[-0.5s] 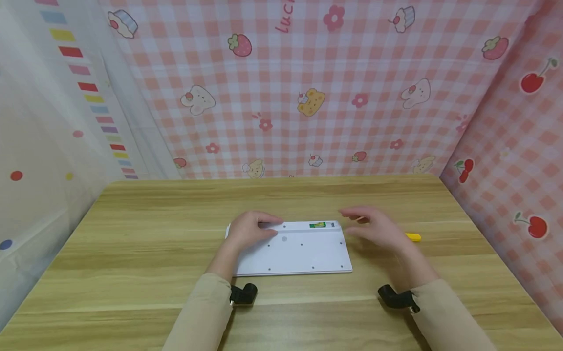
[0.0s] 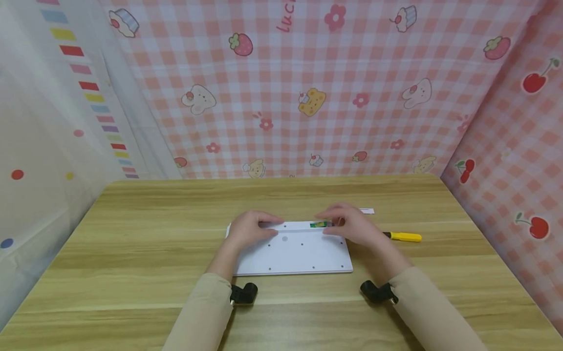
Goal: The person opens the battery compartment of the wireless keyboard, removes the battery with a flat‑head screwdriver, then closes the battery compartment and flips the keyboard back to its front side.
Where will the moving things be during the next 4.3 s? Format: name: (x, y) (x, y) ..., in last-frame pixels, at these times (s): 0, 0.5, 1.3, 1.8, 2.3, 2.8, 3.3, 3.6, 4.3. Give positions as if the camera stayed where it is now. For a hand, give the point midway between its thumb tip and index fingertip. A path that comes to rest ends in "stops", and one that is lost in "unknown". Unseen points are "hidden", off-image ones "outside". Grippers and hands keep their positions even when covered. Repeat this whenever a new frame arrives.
green battery: (318, 224) (318, 224) (318, 224) (314, 204) stops
right hand: (316, 222) (315, 221) (319, 219) (314, 203) (311, 204) (311, 204) (311, 204) (312, 203) (340, 198)

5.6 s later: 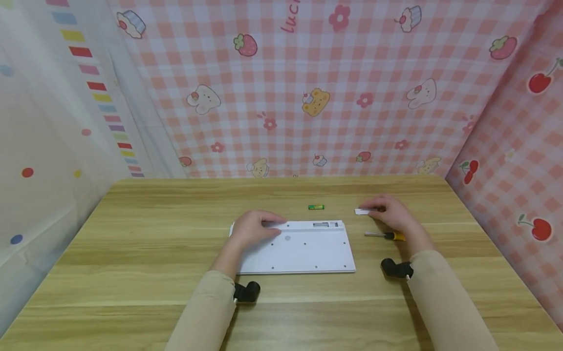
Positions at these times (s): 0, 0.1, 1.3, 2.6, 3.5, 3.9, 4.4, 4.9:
white battery cover: (365, 212) (365, 212) (325, 222) (323, 224) (325, 225) (325, 225) hidden hidden
right hand: (359, 209) (360, 209) (323, 216) (321, 222) (331, 222) (348, 220) (363, 230) (364, 230)

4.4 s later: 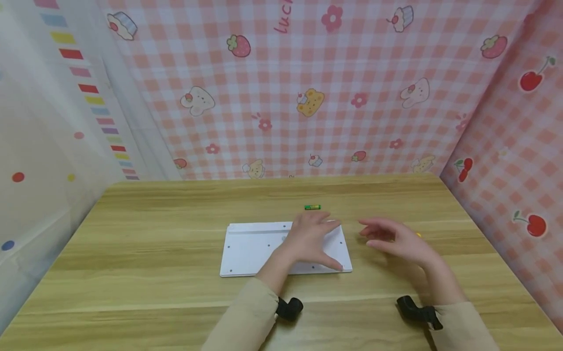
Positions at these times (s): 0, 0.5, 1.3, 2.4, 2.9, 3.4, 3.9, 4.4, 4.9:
white wireless keyboard: (286, 248) (286, 248) (290, 237) (304, 214) (306, 213) (311, 212) (312, 210) (306, 220) (294, 234)
left hand: (337, 241) (343, 248) (349, 230) (323, 178) (303, 172) (287, 178) (262, 191) (251, 210) (238, 230)
right hand: (359, 230) (360, 230) (368, 212) (331, 222) (323, 229) (333, 227) (353, 216) (355, 216) (345, 224)

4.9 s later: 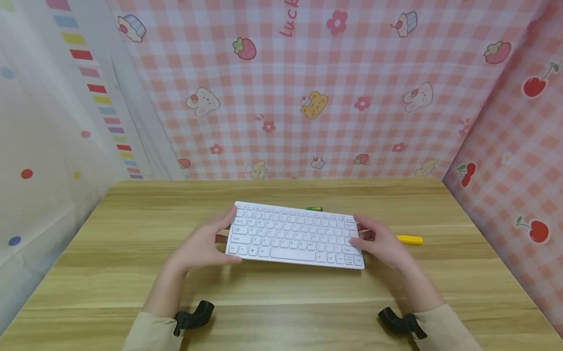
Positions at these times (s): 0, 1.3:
white wireless keyboard: (296, 235) (285, 249)
left hand: (241, 230) (228, 248)
right hand: (347, 226) (337, 232)

